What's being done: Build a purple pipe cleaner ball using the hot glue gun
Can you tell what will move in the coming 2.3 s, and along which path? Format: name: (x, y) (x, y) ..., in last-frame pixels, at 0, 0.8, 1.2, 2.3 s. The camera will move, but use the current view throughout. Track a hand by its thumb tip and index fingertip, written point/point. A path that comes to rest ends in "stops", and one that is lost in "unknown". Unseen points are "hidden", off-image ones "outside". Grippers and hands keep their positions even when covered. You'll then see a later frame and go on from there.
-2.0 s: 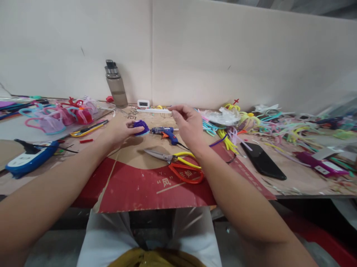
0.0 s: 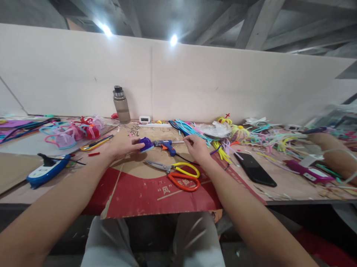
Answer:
purple pipe cleaner ball: (145, 144) (147, 152) (147, 152) (146, 140)
purple pipe cleaner: (203, 153) (203, 153) (200, 153) (186, 141)
right hand: (185, 140)/(183, 141) (208, 149)/(203, 148) (204, 151)/(201, 151) (186, 141)/(184, 143)

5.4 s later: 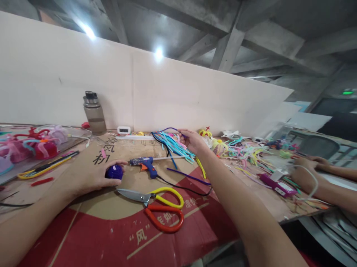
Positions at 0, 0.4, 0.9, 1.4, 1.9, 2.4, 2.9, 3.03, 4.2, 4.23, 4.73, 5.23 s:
purple pipe cleaner ball: (114, 173) (112, 174) (114, 159) (130, 169) (143, 157) (143, 147) (137, 150) (138, 150) (142, 152) (142, 152) (142, 153) (132, 149)
long purple pipe cleaner: (173, 130) (200, 121) (150, 157) (172, 180) (187, 184) (194, 186) (186, 187) (186, 186) (185, 186) (185, 186) (184, 186) (189, 184)
left hand: (121, 181)/(126, 165) (117, 180)/(124, 162) (113, 161)/(119, 153) (123, 170)/(128, 159) (137, 170)/(138, 160) (139, 154)/(141, 154) (131, 156)/(134, 155) (130, 155)/(135, 156) (133, 157)/(140, 158) (133, 157)/(141, 158) (139, 161)/(142, 159) (125, 153)/(128, 154)
right hand: (179, 133)/(178, 133) (197, 126)/(195, 123) (141, 164)/(139, 155) (126, 182)/(128, 161) (140, 167)/(147, 150) (161, 151)/(157, 146) (152, 159)/(146, 158) (150, 161)/(145, 158) (148, 164)/(147, 167) (148, 164)/(147, 167) (148, 164)/(148, 168) (155, 157)/(151, 159)

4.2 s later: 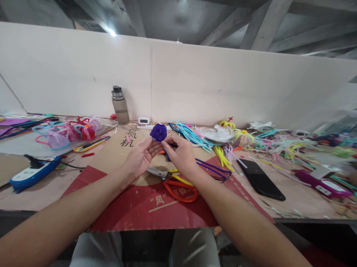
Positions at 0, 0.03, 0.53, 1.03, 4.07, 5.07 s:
purple pipe cleaner ball: (159, 133) (159, 133) (159, 133) (150, 131) (127, 137) (131, 136)
long purple pipe cleaner: (197, 161) (198, 161) (197, 161) (202, 161) (205, 155) (205, 155)
left hand: (152, 137)/(158, 138) (151, 137)/(158, 137) (156, 140)/(159, 139) (145, 134)/(148, 135) (134, 132)/(134, 129) (140, 132)/(139, 132)
right hand: (164, 143)/(164, 146) (165, 143)/(164, 146) (164, 143)/(164, 147) (171, 138)/(167, 139) unknown

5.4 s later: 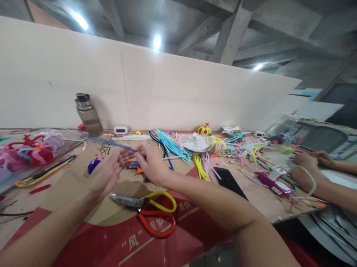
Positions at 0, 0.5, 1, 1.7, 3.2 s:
dark blue pipe cleaner: (116, 145) (98, 152) (104, 155) (124, 167) (107, 157)
dark blue pipe cleaner: hidden hidden hidden (164, 136) (113, 157)
left hand: (119, 149)/(129, 151) (107, 148)/(110, 155) (114, 152)/(116, 159) (130, 163)/(135, 169) (120, 154)/(124, 159)
right hand: (138, 153)/(137, 152) (168, 153)/(169, 150) (170, 151)/(170, 150) (172, 141)/(170, 139) (172, 147)/(172, 145)

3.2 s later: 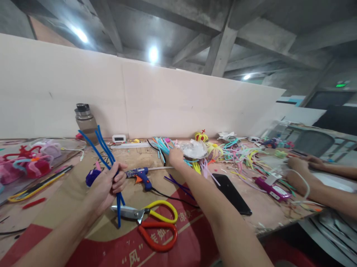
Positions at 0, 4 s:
dark blue pipe cleaner: (108, 167) (118, 174)
dark blue pipe cleaner: (113, 167) (122, 174)
dark blue pipe cleaner: (115, 165) (125, 171)
left hand: (120, 163)/(125, 169) (128, 172)/(132, 170)

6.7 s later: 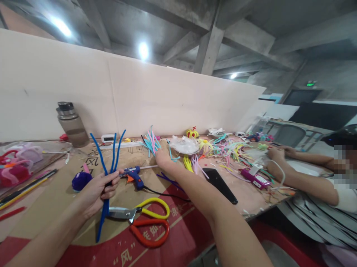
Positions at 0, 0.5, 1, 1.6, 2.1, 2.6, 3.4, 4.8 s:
dark blue pipe cleaner: (106, 174) (106, 175) (108, 175) (105, 174) (92, 167) (98, 167) (98, 165) (91, 167)
dark blue pipe cleaner: (111, 174) (111, 175) (113, 176) (110, 175) (104, 167) (109, 169) (110, 170) (103, 173)
dark blue pipe cleaner: (115, 172) (115, 172) (117, 172) (113, 171) (108, 163) (114, 164) (151, 153) (143, 150)
pink pipe cleaners: (153, 141) (156, 141) (161, 142) (167, 128) (124, 154) (98, 150) (114, 167) (114, 177)
bundle of light blue pipe cleaners: (153, 145) (157, 149) (161, 153) stops
left hand: (119, 173)/(122, 173) (119, 174)/(122, 174) (120, 175)/(125, 171) (116, 172)/(121, 172) (113, 167)/(120, 165) (118, 171)/(122, 170) (120, 169)/(124, 168) (117, 171)/(112, 176)
right hand: (158, 156)/(155, 156) (161, 151)/(161, 154) (160, 147)/(163, 144) (165, 135)/(160, 139) (125, 160)/(122, 165) unknown

